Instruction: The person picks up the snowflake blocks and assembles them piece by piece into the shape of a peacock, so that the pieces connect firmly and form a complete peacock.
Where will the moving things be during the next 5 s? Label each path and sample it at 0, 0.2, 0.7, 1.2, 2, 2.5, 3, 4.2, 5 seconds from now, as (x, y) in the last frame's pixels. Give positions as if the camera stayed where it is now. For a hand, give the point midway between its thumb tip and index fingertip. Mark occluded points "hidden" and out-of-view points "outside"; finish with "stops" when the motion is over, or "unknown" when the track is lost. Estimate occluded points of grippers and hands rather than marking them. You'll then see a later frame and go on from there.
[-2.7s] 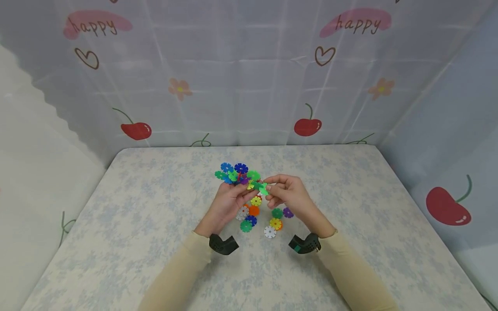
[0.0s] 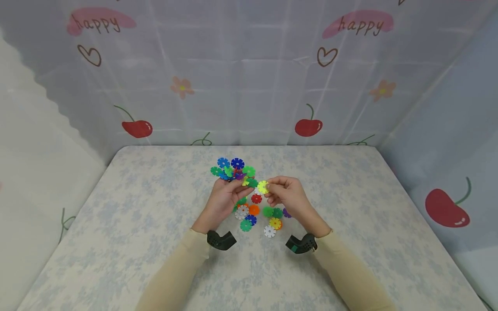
white snowflake block: (243, 211) (243, 211) (243, 211) (243, 211) (260, 194) (271, 184) (267, 186) (253, 178) (259, 181)
teal green snowflake block: (246, 225) (246, 225) (246, 225) (246, 225) (246, 225) (246, 225) (246, 225) (246, 225) (268, 195)
left hand: (244, 183) (246, 182) (245, 189) (241, 176) (244, 178) (249, 183) (254, 185) (240, 184) (244, 176)
right hand: (267, 186) (268, 186) (267, 191) (253, 200) (250, 219) (273, 183) (272, 182) (262, 200) (269, 194)

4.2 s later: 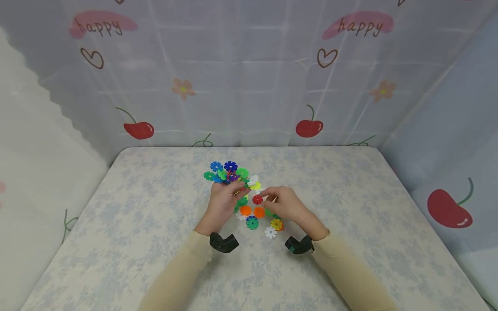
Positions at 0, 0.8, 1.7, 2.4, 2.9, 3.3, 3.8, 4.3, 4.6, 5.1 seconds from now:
multicolored snowflake block assembly: (230, 176) (237, 174) (249, 179) (252, 183) (251, 183) (247, 178) (236, 174) (235, 177) (241, 179) (248, 181)
yellow snowflake block: (256, 186) (259, 189) (267, 195) (268, 201) (267, 200) (260, 198) (254, 191) (253, 193) (257, 197) (262, 202)
white snowflake block: (254, 180) (259, 183) (267, 192) (268, 194) (268, 195) (262, 195) (260, 191) (259, 191) (261, 192) (265, 194)
teal green snowflake block: (252, 223) (268, 197) (272, 183) (274, 187) (269, 185) (265, 186) (256, 179) (255, 180) (260, 183) (266, 189)
orange snowflake block: (259, 212) (259, 212) (259, 212) (259, 212) (259, 212) (259, 212) (258, 211) (262, 214) (271, 189) (271, 182)
left hand: (241, 186) (245, 177) (258, 183) (260, 193) (258, 193) (255, 183) (242, 176) (240, 181) (249, 181) (255, 182)
right hand: (263, 201) (270, 196) (278, 180) (277, 184) (275, 182) (269, 184) (258, 208) (265, 214) (274, 192) (275, 184)

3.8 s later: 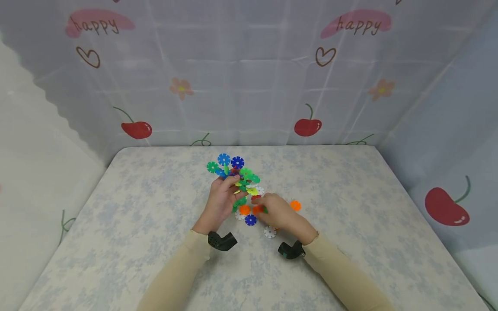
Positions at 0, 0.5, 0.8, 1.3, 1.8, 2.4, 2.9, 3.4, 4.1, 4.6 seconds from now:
multicolored snowflake block assembly: (235, 174) (234, 176) (240, 178) (247, 181) (247, 182) (242, 177) (242, 177) (246, 179) (251, 184) (249, 184)
yellow snowflake block: (253, 191) (252, 193) (257, 196) (261, 202) (260, 204) (257, 197) (256, 197) (257, 203) (256, 210) (254, 210)
white snowflake block: (259, 190) (259, 190) (260, 191) (264, 193) (263, 196) hidden hidden hidden (262, 206) (260, 204)
teal green snowflake block: (255, 179) (254, 180) (260, 183) (265, 188) (266, 191) (260, 184) (259, 184) (263, 189) (264, 201) (263, 199)
orange snowflake block: (258, 210) (262, 213) (270, 189) (270, 181) (268, 183) (262, 177) (261, 176) (267, 181) (270, 193) (268, 194)
dark blue snowflake block: (251, 219) (251, 219) (251, 219) (251, 219) (251, 219) (251, 219) (251, 218) (267, 200) (269, 185) (265, 187)
left hand: (241, 176) (239, 180) (248, 180) (254, 181) (255, 184) (249, 179) (248, 178) (252, 182) (256, 186) (256, 185)
right hand: (257, 208) (264, 214) (273, 191) (274, 184) (271, 186) (270, 179) (250, 222) (271, 198) (274, 187) (270, 186)

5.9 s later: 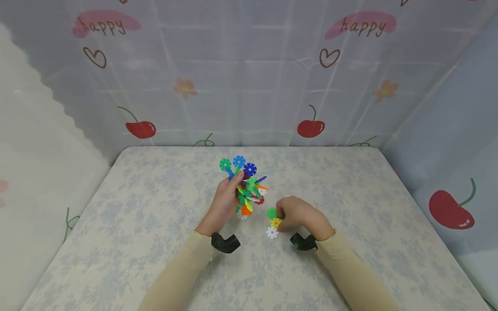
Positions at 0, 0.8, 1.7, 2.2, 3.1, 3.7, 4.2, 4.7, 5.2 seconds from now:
multicolored snowflake block assembly: (244, 181) (247, 183) (252, 188) (252, 190) (254, 190) (253, 188) (254, 190) (248, 184) (250, 185)
orange snowflake block: (263, 187) (265, 191) (270, 198) (268, 202) (267, 204) (268, 203) (269, 204) (262, 197) (264, 200)
dark blue snowflake block: (261, 179) (264, 182) (270, 190) (270, 193) (269, 197) (270, 196) (271, 196) (265, 189) (266, 192)
yellow snowflake block: (275, 223) (268, 224) (277, 179) (272, 184) (272, 187) (272, 184) (273, 186) (266, 180) (268, 183)
left hand: (248, 175) (250, 178) (257, 183) (258, 189) (256, 193) (257, 189) (254, 194) (250, 184) (252, 185)
right hand: (284, 225) (273, 225) (278, 183) (274, 188) (272, 190) (272, 189) (272, 190) (284, 194) (270, 211)

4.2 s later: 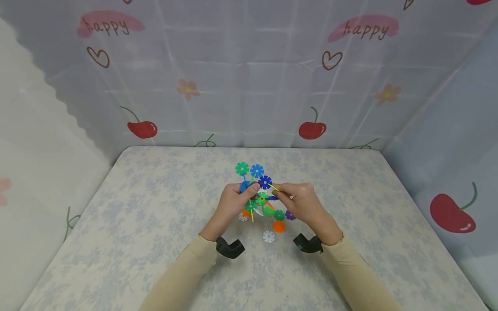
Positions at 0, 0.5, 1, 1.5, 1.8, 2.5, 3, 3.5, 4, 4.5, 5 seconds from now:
light green snowflake block: (268, 211) (268, 211) (269, 210) (285, 182) (282, 183) (277, 189) (287, 182) (275, 214) stops
yellow snowflake block: (252, 216) (247, 210) (247, 210) (248, 213) (248, 216) (247, 219) (241, 213) (240, 209) (244, 209) hidden hidden
orange snowflake block: (270, 206) (263, 198) (265, 201) (266, 206) (267, 208) (269, 212) (263, 201) (261, 197) (265, 199) (263, 203) (262, 206)
dark blue snowflake block: (272, 198) (266, 190) (268, 193) (269, 198) (271, 201) (274, 204) (266, 193) (264, 189) (267, 191) (267, 197) (266, 200)
yellow snowflake block: (275, 187) (267, 182) (270, 185) (273, 189) (274, 192) (276, 198) (267, 187) (264, 184) (268, 185) (270, 187) (271, 191)
white snowflake block: hidden hidden hidden hidden hidden hidden hidden hidden hidden (279, 191) (276, 181)
left hand: (256, 196) (252, 185) (254, 187) (259, 187) (260, 188) (262, 194) (253, 185) (251, 179) (253, 182) stops
right hand: (273, 192) (285, 196) (271, 213) (282, 182) (281, 183) (278, 192) (284, 186) (267, 199) (269, 209) (279, 190) (282, 183)

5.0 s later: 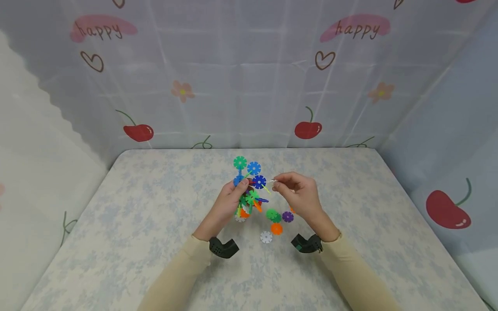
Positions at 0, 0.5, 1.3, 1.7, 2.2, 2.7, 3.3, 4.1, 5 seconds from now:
orange snowflake block: (258, 206) (260, 209) (249, 200) (250, 202) (255, 213) (256, 216) (255, 216) (254, 210) (256, 210)
dark blue snowflake block: (262, 200) (265, 202) (254, 193) (255, 195) (262, 208) (262, 211) (262, 212) (260, 204) (260, 205)
yellow snowflake block: (267, 191) (263, 188) (256, 184) (259, 186) (267, 200) (266, 205) (267, 205) hidden hidden
white snowflake block: (271, 181) (273, 183) (260, 175) (262, 178) (273, 194) (272, 199) (273, 199) (267, 190) (267, 191)
purple snowflake block: (288, 217) (288, 217) (288, 217) (286, 216) (276, 190) (271, 190) (272, 190) (263, 183) (264, 182)
left hand: (252, 184) (255, 187) (243, 178) (245, 180) (256, 189) (257, 192) (254, 195) (250, 180) (249, 178)
right hand: (277, 183) (275, 185) (279, 202) (289, 218) (282, 192) (276, 192) (275, 191) (278, 185) (297, 212)

